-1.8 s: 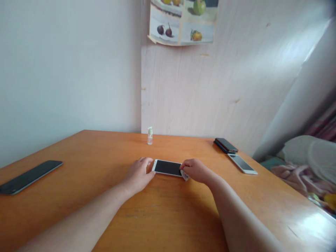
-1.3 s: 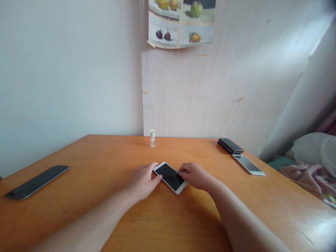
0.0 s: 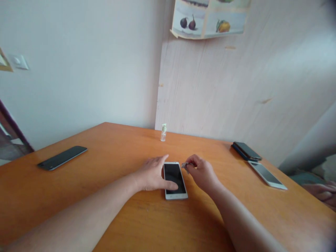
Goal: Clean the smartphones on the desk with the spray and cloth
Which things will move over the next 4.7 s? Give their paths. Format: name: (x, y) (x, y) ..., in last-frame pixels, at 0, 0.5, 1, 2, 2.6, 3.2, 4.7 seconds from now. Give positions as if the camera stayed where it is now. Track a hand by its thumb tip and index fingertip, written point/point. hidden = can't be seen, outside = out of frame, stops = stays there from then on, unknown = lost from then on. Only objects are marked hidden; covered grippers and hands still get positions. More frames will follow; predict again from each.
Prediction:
small grey cloth: (185, 166) (180, 171) (171, 181) (171, 165) (167, 184) (166, 185) (179, 180)
left hand: (175, 188)/(168, 156) (173, 200)/(174, 159) (170, 204)/(174, 161) (170, 205)/(172, 158) (170, 204)/(171, 157) (168, 204)/(172, 159) (167, 203)/(173, 161)
right hand: (189, 166)/(187, 166) (186, 172)/(181, 171) (176, 184)/(170, 187) (172, 177)/(167, 165) (173, 189)/(162, 186) (174, 193)/(163, 191) (182, 182)/(174, 182)

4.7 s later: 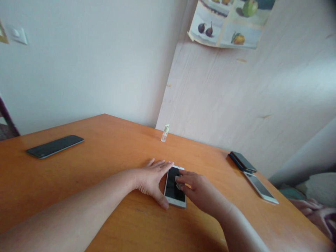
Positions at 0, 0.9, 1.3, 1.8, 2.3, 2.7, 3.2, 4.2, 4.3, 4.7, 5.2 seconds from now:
white smartphone: (175, 186) (176, 186) (176, 186) (176, 185) (176, 185) (178, 177) (180, 176) (177, 174) (182, 171) (178, 173) (179, 174)
small grey cloth: (180, 183) (177, 190) (181, 172) (182, 174) (184, 173) (188, 170) (189, 170) (171, 176) (169, 177) hidden hidden
right hand: (182, 187)/(174, 185) (179, 192)/(179, 191) (183, 174)/(184, 176) (184, 175)/(185, 177) (186, 174)/(187, 175) (190, 169)/(192, 172) (191, 170)/(192, 174) (180, 179)/(174, 170) (175, 182)/(166, 173) (179, 175)/(173, 168) (186, 169)/(184, 164)

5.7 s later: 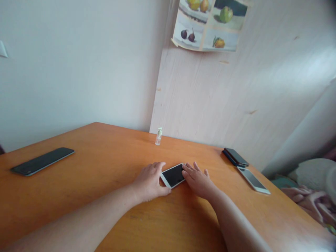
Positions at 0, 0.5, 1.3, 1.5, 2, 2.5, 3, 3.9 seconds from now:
small grey cloth: hidden (186, 171) (172, 184) (189, 174) (186, 172) (182, 171) (175, 170) (167, 174)
left hand: (169, 191)/(165, 165) (169, 191)/(166, 166) (170, 190)/(166, 174) (169, 191)/(167, 172) (169, 191)/(167, 173) (169, 191)/(167, 172) (170, 191)/(166, 172) (170, 188)/(166, 165)
right hand: (183, 173)/(182, 166) (187, 176)/(184, 171) (180, 193)/(170, 189) (191, 178)/(186, 176) (189, 177)/(184, 173) (183, 176)/(179, 171) (178, 177)/(173, 171) (171, 184)/(165, 175)

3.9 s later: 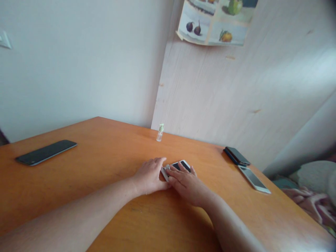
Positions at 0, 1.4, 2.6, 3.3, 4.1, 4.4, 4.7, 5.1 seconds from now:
white smartphone: (176, 169) (184, 171) (199, 170) (188, 165) (224, 141) (254, 164) (265, 172) (259, 173)
small grey cloth: (167, 169) (193, 167) (201, 168) stops
left hand: (170, 183)/(166, 160) (170, 184)/(167, 164) (172, 175)/(166, 160) (169, 165)/(171, 160) (175, 181)/(175, 168) (175, 180)/(175, 173) (174, 180)/(174, 174) (173, 180)/(173, 174)
right hand: (171, 178)/(165, 170) (192, 174)/(188, 171) (182, 167)/(183, 175) (174, 166)/(178, 164) (193, 155)/(202, 150) unknown

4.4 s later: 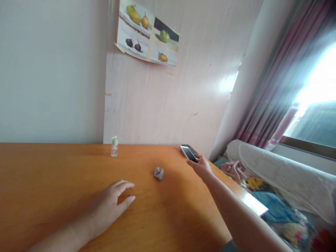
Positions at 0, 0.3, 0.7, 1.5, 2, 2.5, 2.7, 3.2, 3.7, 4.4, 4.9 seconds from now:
white smartphone: (184, 157) (203, 161) (201, 163) (200, 163) (203, 165) (200, 168) stops
small grey cloth: (159, 174) (159, 174) (159, 174) (159, 174) (159, 174) (156, 178) (156, 178) (157, 181) (156, 182) (156, 182) (158, 179)
dark smartphone with grey back: outside outside outside outside outside outside outside outside outside (105, 182) (134, 185)
left hand: (133, 197)/(135, 188) (133, 197)/(134, 190) (133, 198)/(133, 191) (133, 198)/(133, 191) (134, 197)/(135, 192) (127, 194)/(127, 186) (116, 185)/(115, 178) (46, 184)/(29, 180) outside (103, 171)/(112, 181) (137, 189)/(131, 179)

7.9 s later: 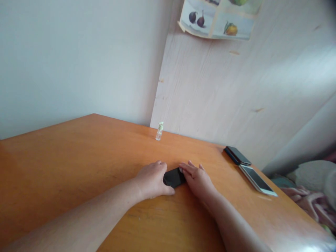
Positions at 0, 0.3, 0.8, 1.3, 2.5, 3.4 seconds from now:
right hand: (184, 172)/(177, 167) (180, 176)/(171, 170) (174, 179)/(167, 170) (173, 184)/(166, 174) (184, 180)/(182, 171) (177, 173)/(174, 166)

